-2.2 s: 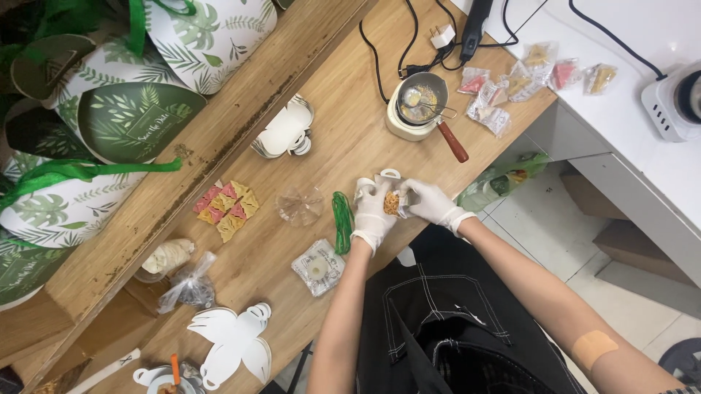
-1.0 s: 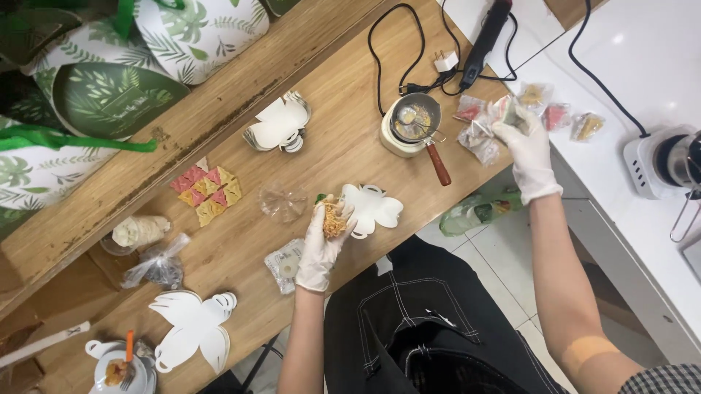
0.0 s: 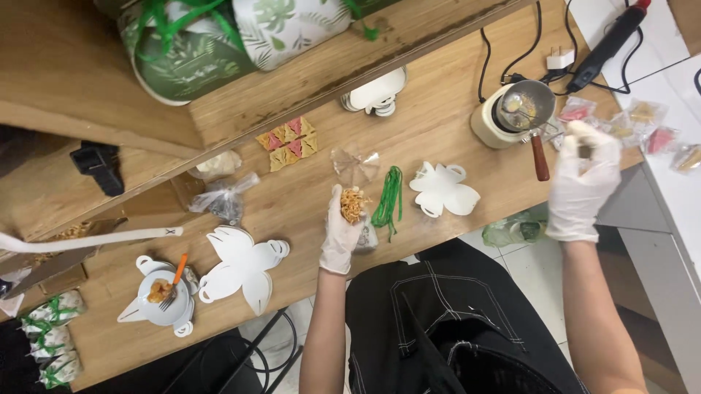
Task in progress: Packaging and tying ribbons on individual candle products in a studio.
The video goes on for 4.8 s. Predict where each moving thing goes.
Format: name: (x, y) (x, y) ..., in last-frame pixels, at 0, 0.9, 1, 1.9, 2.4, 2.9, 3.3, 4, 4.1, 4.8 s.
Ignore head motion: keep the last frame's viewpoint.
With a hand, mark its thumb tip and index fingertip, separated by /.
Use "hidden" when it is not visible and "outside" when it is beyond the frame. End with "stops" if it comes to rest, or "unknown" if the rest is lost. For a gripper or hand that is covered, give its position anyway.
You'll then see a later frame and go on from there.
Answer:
clump of shredded paper filler: (352, 205) (345, 225) (347, 229) (340, 249) (318, 251) hidden hidden hidden hidden hidden
single unfolded white petal box: (442, 189) (401, 143) (384, 110) (364, 92) (383, 82) (383, 82) (383, 82) (383, 82) (383, 82) (379, 102)
stack of flat white box templates: (243, 266) (243, 266) (243, 266) (243, 266) (243, 266) (243, 266) (243, 266) (267, 262) (274, 264) (300, 280)
stack of curled white petal boxes: (375, 93) (375, 93) (375, 93) (375, 93) (375, 93) (375, 93) (375, 93) (375, 93) (375, 93) (372, 112)
left hand: (335, 190)/(351, 190) (344, 216)/(344, 205) (352, 225)/(344, 209) (322, 241)/(324, 236) (303, 255)/(298, 242) (37, 237)/(19, 231) outside (249, 271)/(248, 267) (254, 268)/(256, 265) (257, 288)/(269, 283)
right hand: (563, 143)/(566, 134) (442, 127)/(439, 108) (422, 83)/(419, 69) (363, 95)/(368, 74) (310, 267)/(282, 241) (235, 292)/(221, 268) (274, 260)/(290, 234) (292, 245)/(298, 237) (298, 246)/(302, 237) (380, 104)/(405, 99)

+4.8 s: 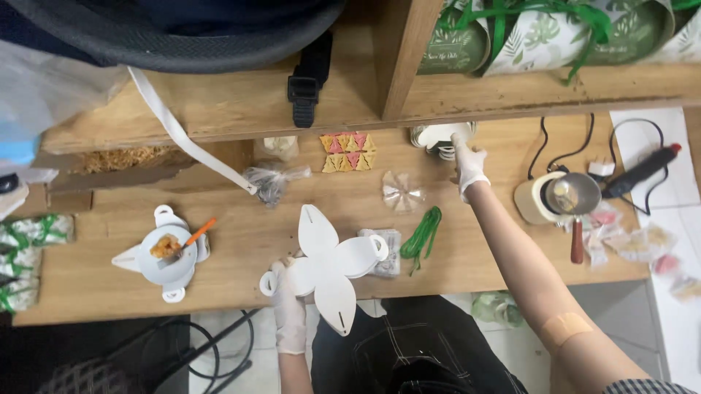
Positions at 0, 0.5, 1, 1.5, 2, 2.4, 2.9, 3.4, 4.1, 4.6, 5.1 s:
single unfolded white petal box: (441, 134) (432, 143) (307, 232) (269, 246) hidden hidden hidden hidden hidden hidden hidden
stack of flat white box templates: (325, 268) (280, 332) (261, 312) (312, 270) (284, 250) (281, 243) (280, 241) (268, 263) (283, 241) (275, 239) (276, 238)
stack of curled white petal boxes: (440, 138) (427, 148) (303, 235) (243, 248) (243, 248) (243, 248) (243, 248) (243, 248) (243, 248) (240, 249) (246, 248)
left hand: (277, 262)/(290, 262) (237, 352)/(249, 340) (213, 329)/(224, 321) (271, 268)/(282, 261) (264, 252)/(253, 242) (256, 244)/(256, 244) (256, 249)/(260, 250) (239, 243)/(237, 233) (235, 250)/(253, 248) (258, 257)/(247, 246) (245, 257)/(241, 251)
right hand: (450, 134)/(468, 140) (442, 169)/(438, 166) (327, 254)/(329, 247) (348, 233)/(334, 232) (300, 235)/(301, 223) (300, 235)/(304, 213) (303, 222)/(312, 197) (288, 234)/(288, 208) (301, 225)/(307, 215) (286, 227)/(276, 207) (301, 216)/(300, 206)

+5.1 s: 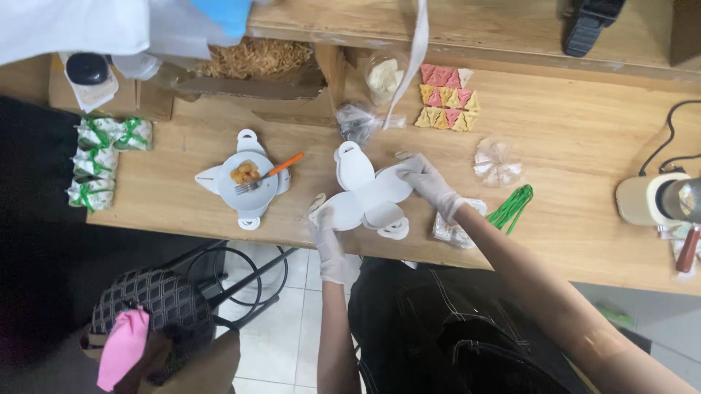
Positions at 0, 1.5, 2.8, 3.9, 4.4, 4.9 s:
stack of flat white box templates: (368, 194) outside outside outside outside outside
stack of curled white petal boxes: (369, 198) outside outside outside outside outside
left hand: (332, 208)/(327, 201) outside outside outside outside outside
right hand: (400, 175)/(397, 163) outside outside outside outside outside

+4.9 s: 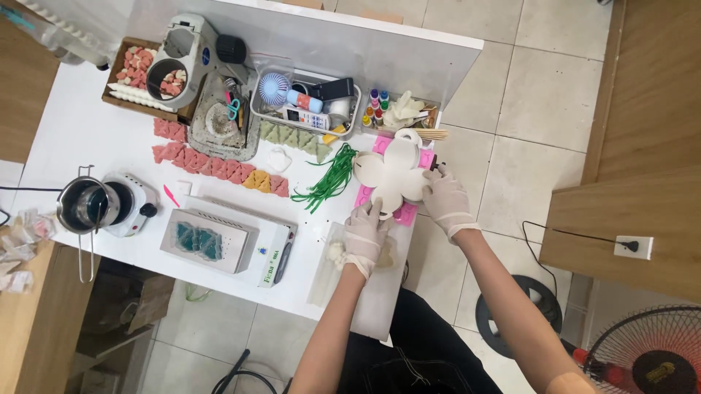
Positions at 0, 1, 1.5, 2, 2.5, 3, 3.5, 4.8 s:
stack of flat white box templates: (392, 174) (392, 188) (312, 227) stops
stack of curled white petal boxes: (391, 180) (392, 193) (361, 212) stops
left hand: (392, 223)/(377, 197) (365, 159)/(356, 160) (248, 315)/(232, 305) outside outside outside outside outside
right hand: (426, 188)/(428, 171) (416, 191)/(429, 176) (349, 224)/(352, 210) outside outside outside outside outside

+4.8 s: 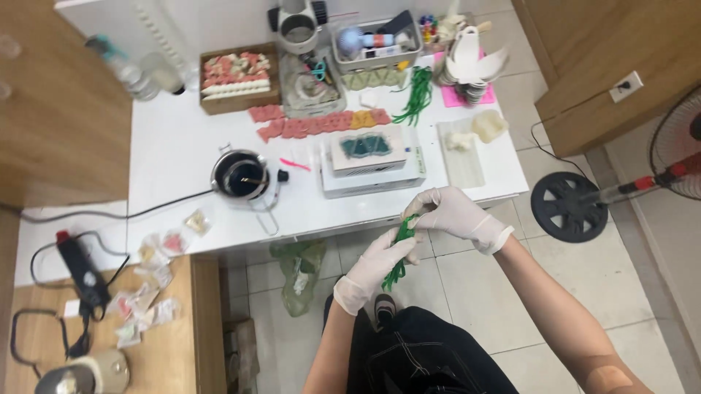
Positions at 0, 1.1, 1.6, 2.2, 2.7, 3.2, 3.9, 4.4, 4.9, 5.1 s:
bundle of green ribbons: (401, 247) (409, 132) (408, 126) (397, 111) (397, 111) (397, 111) (397, 111) hidden hidden hidden
left hand: (412, 242)/(420, 240) (415, 151)/(413, 156) (424, 151)/(410, 164) (443, 129)/(430, 136) (408, 198)/(396, 205) (319, 378)/(315, 366) outside/(218, 393) outside outside outside
right hand: (413, 225)/(408, 222) (412, 108)/(410, 107) (418, 99)/(416, 97) (407, 52)/(407, 50) (369, 100)/(361, 101) (260, 297)/(250, 296) (207, 348)/(198, 347) outside outside outside

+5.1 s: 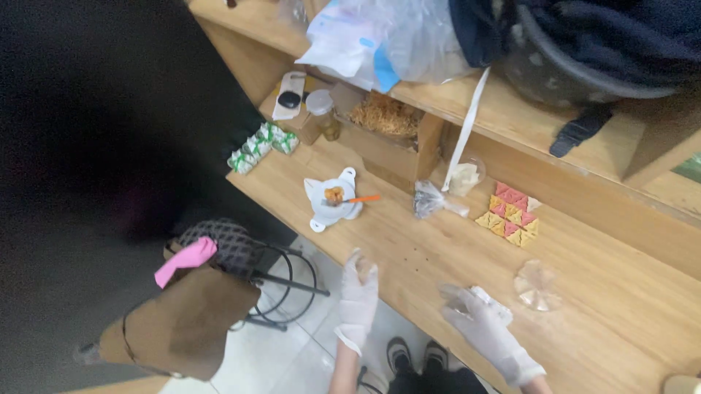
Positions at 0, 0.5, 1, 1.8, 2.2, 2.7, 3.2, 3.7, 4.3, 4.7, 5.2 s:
small leaf-print gift box with green ribbon: (241, 162) (241, 162) (241, 162) (247, 174) (249, 170) (326, 173) (455, 268) (491, 267) (476, 265) (492, 277) (635, 352)
small leaf-print gift box with green ribbon: (255, 147) (255, 147) (255, 147) (264, 161) (258, 167) (340, 178) (467, 272) (498, 262) stops
small leaf-print gift box with green ribbon: (268, 134) (268, 134) (268, 134) (266, 142) (269, 155) (381, 223) (563, 323) (621, 330) stops
small leaf-print gift box with green ribbon: (285, 141) (285, 141) (285, 141) (282, 153) (281, 167) (392, 241) (555, 355) (628, 360) (633, 373) (633, 373) hidden
left hand: (371, 266)/(358, 250) (303, 212)/(273, 184) (268, 179)/(240, 156) (277, 182)/(274, 175) (267, 187)/(260, 182) (338, 201)/(338, 183) (465, 282)/(454, 271) (497, 271)/(493, 260) (455, 299)/(464, 250) (473, 301)/(475, 266) (610, 368)/(605, 324)
right hand: (443, 309)/(441, 286) (346, 225)/(345, 199) (289, 189)/(295, 168) (278, 159)/(284, 157) (289, 188)/(288, 178) (390, 245)/(398, 247) (555, 333)/(564, 343) (613, 335)/(625, 342) (504, 322)/(509, 318) (479, 309)/(491, 304) (645, 341)/(633, 345)

